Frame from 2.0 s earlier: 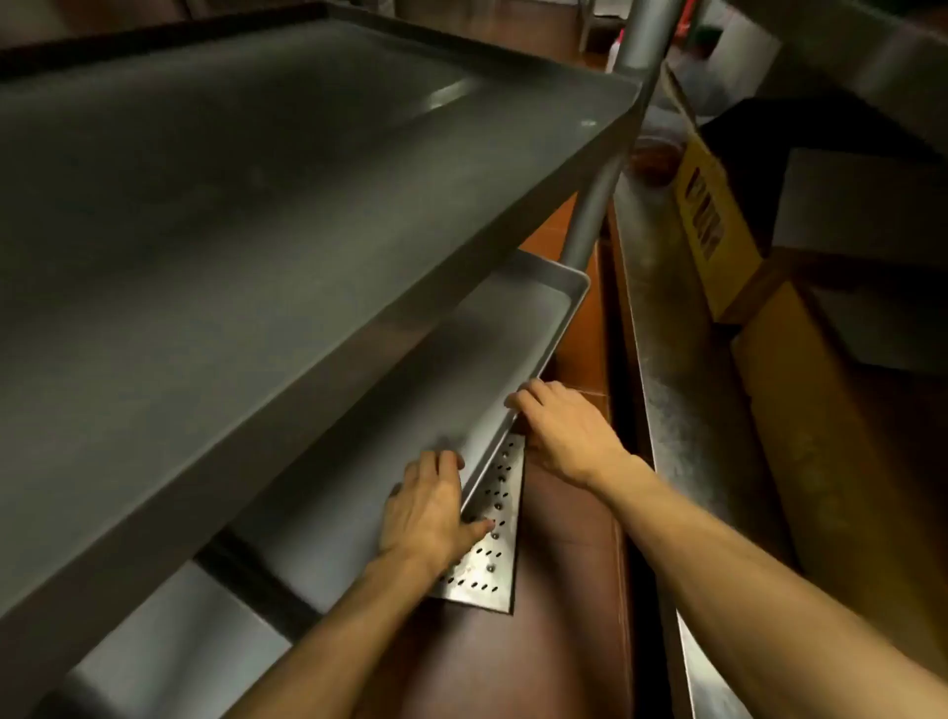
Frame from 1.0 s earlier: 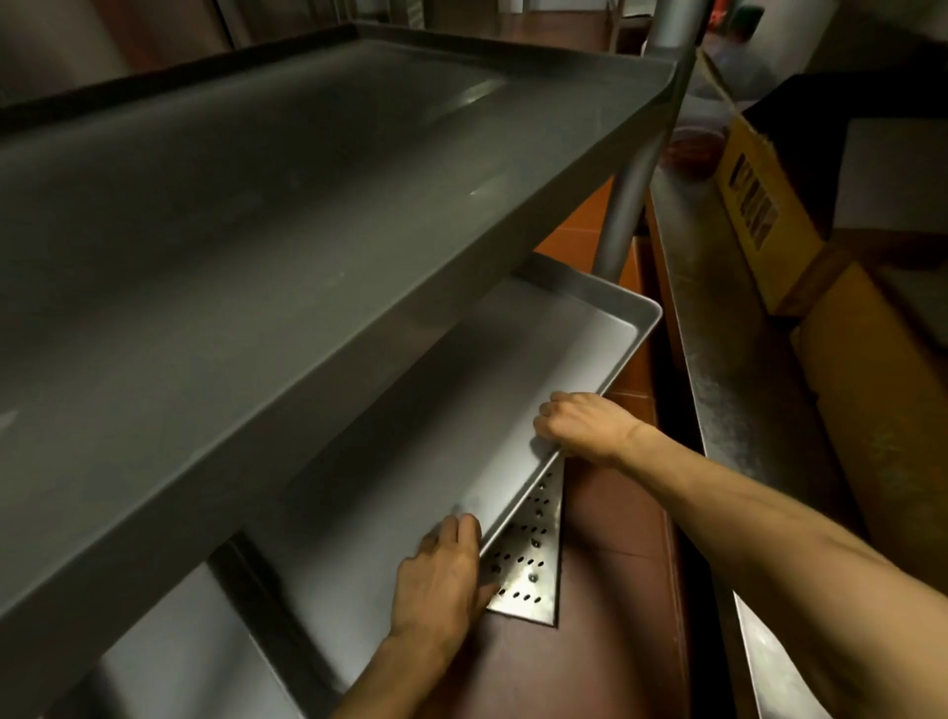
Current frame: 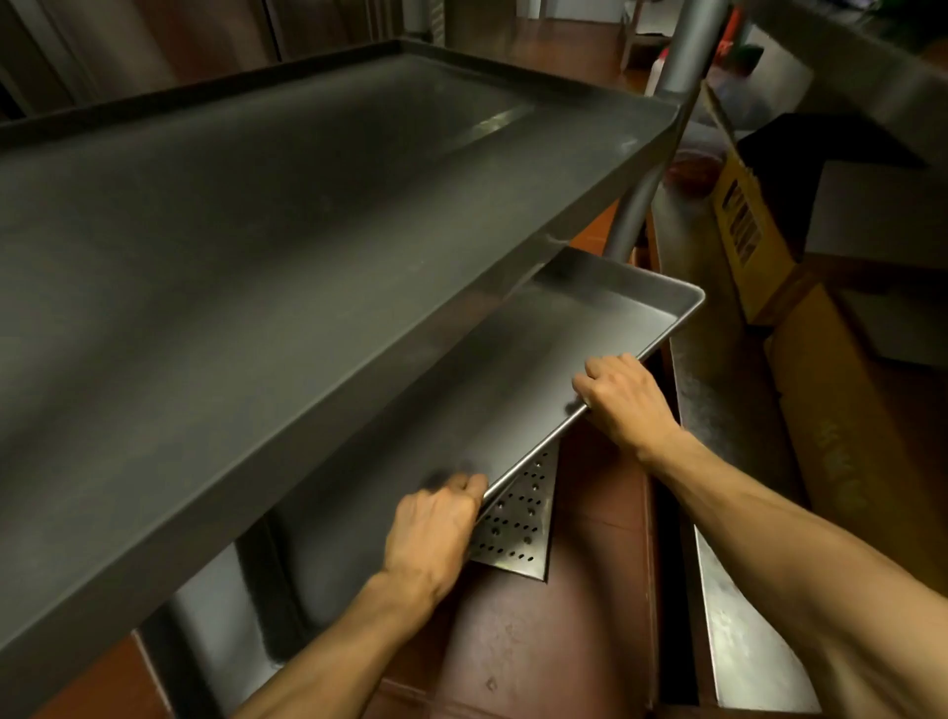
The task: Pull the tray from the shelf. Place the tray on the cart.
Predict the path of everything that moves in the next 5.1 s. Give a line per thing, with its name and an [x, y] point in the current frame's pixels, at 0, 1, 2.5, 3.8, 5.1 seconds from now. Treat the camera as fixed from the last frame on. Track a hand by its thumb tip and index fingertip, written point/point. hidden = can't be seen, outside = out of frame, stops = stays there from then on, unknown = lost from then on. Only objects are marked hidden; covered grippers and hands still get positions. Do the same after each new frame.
silver baking tray: [474, 400] [561, 366] hidden hidden hidden
left hand: [446, 521]/[473, 496] outside unknown
right hand: [602, 417]/[601, 408] [759, 311]/[731, 353] unknown

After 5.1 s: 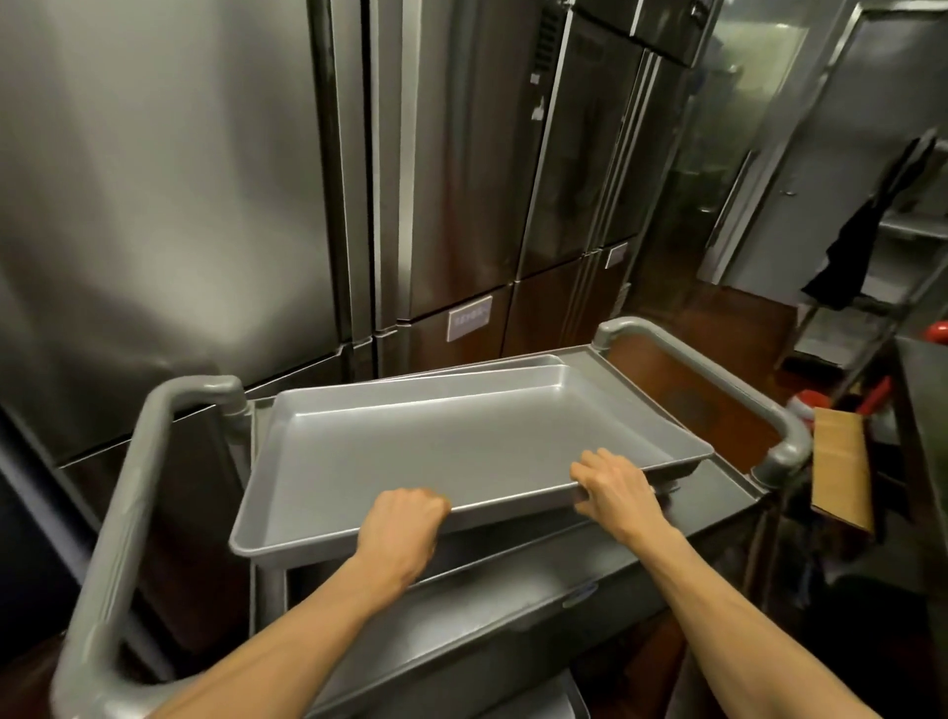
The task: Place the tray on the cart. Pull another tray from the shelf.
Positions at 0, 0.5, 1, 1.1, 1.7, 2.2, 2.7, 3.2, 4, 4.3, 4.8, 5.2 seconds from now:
silver baking tray: [452, 449] [450, 464] [455, 472] [453, 469] [436, 459] stops
silver baking tray: [545, 701] [545, 701] [545, 701] [545, 701] [545, 701] [545, 701] [545, 701] outside outside outside outside outside
left hand: [418, 526]/[427, 519] [462, 550]/[444, 541] [477, 590]/[442, 570] [487, 576]/[450, 555] [510, 592]/[497, 566] outside outside outside outside outside outside outside
right hand: [596, 525]/[593, 497] [564, 537]/[591, 518] [562, 525]/[589, 505] [559, 532]/[581, 507] [578, 586]/[586, 548] outside outside outside outside outside outside outside

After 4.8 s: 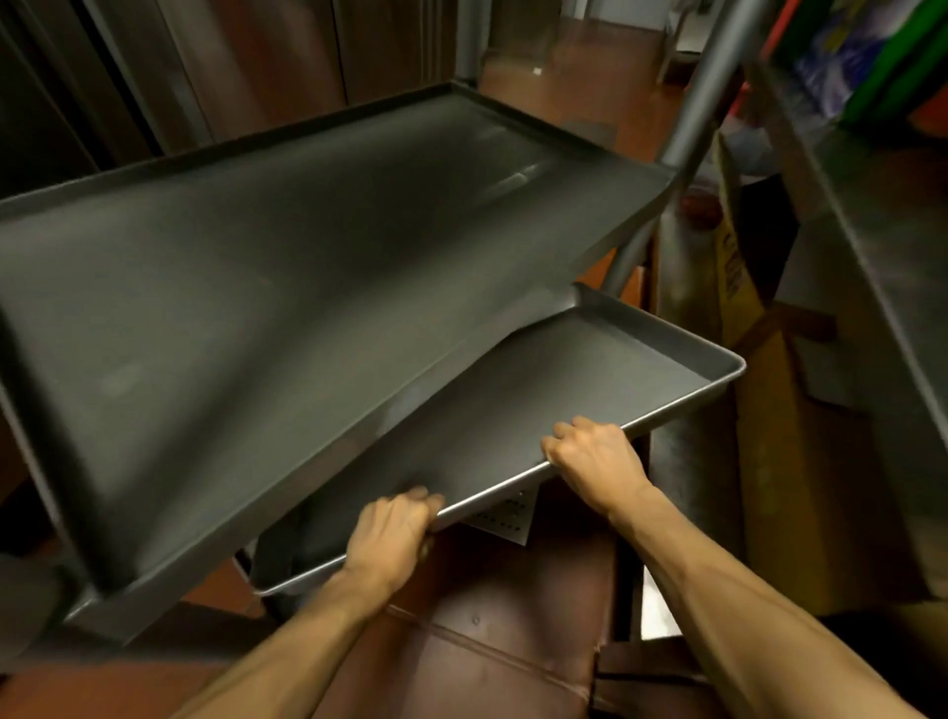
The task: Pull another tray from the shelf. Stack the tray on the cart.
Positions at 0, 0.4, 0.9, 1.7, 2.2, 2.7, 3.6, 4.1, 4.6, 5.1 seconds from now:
silver baking tray: [496, 422] [546, 358] [670, 166] hidden hidden hidden hidden hidden outside outside
left hand: [424, 537]/[439, 508] [420, 546]/[412, 531] [485, 602]/[456, 531] unknown
right hand: [581, 485]/[575, 474] [590, 434]/[576, 440] [728, 300]/[707, 350] unknown

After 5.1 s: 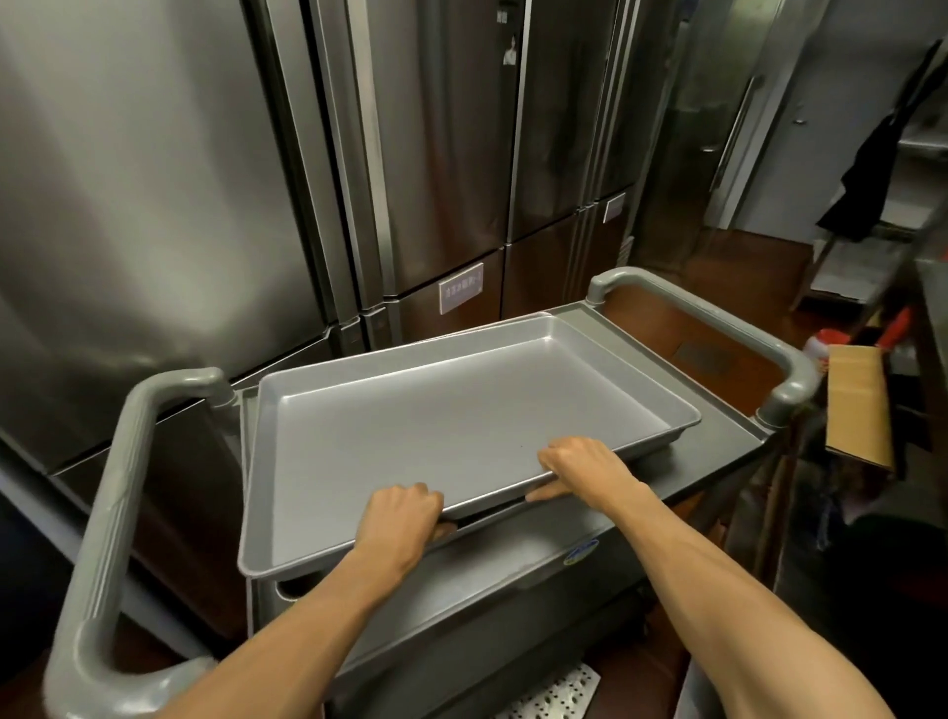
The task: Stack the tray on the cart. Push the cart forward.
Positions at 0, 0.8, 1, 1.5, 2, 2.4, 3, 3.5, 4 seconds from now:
left hand: [455, 517]/[428, 502] [473, 526]/[435, 514] [458, 531]/[432, 513] [417, 512]/[404, 486] [270, 513]/[284, 485] [158, 509]/[173, 509] [106, 677]/[166, 647] outside outside
right hand: [529, 496]/[564, 472] [525, 501]/[544, 470] [513, 504]/[529, 468] [479, 503]/[496, 483] [301, 534]/[341, 511] [109, 567]/[176, 535] outside/[131, 702] outside outside

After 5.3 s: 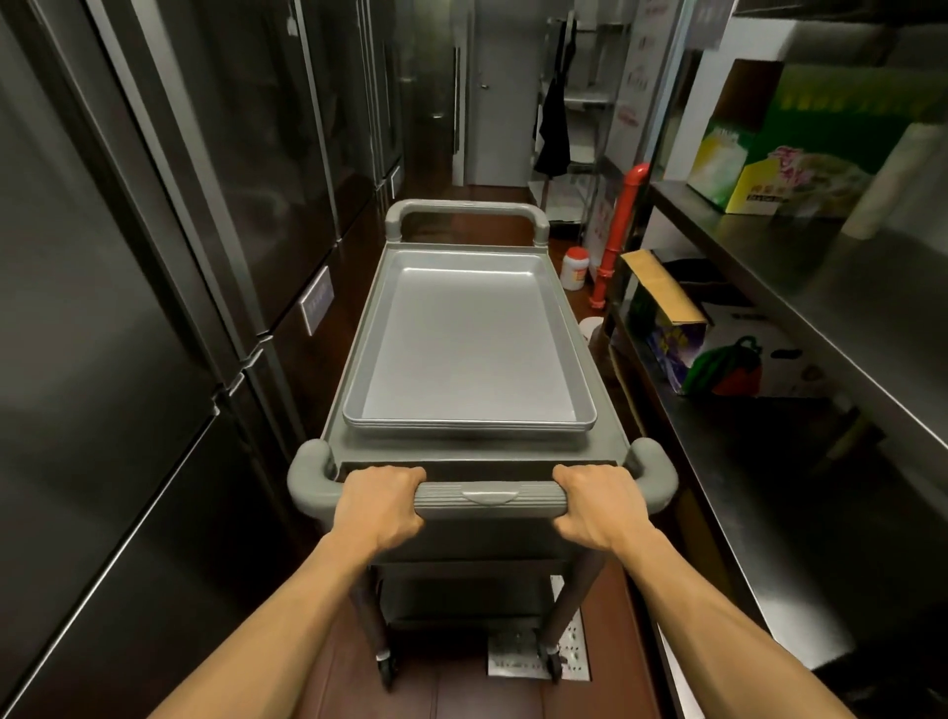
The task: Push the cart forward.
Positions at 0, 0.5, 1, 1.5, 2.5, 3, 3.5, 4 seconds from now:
left hand: [419, 514]/[412, 497] [417, 400]/[411, 386] [425, 321]/[421, 311] [436, 268]/[435, 259] [474, 206]/[473, 201] [479, 184]/[478, 180] [484, 169]/[484, 166] [487, 157]/[486, 155]
right hand: [550, 513]/[565, 498] [520, 402]/[529, 389] [504, 323]/[512, 314] [503, 271]/[510, 264] [521, 211]/[527, 206] [519, 187]/[524, 183] [520, 171]/[523, 168] [519, 162]/[521, 159]

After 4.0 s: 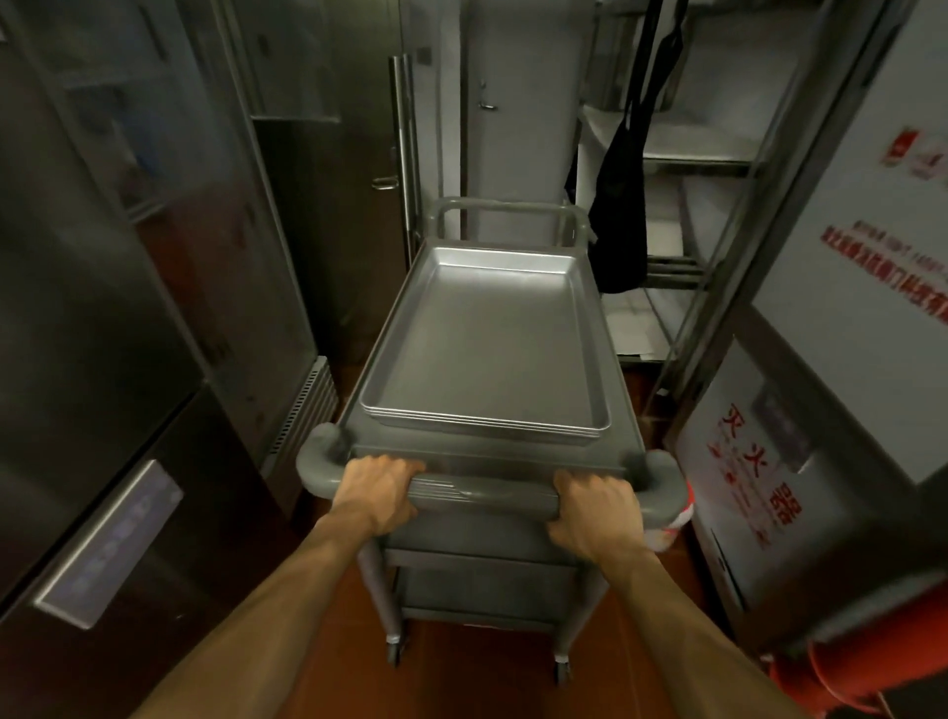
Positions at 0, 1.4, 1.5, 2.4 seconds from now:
left hand: [424, 499]/[423, 478] [497, 344]/[495, 330] [499, 337]/[496, 322] [509, 305]/[498, 291]
right hand: [550, 516]/[555, 491] [582, 347]/[585, 336] [582, 338]/[584, 328] [566, 308]/[573, 294]

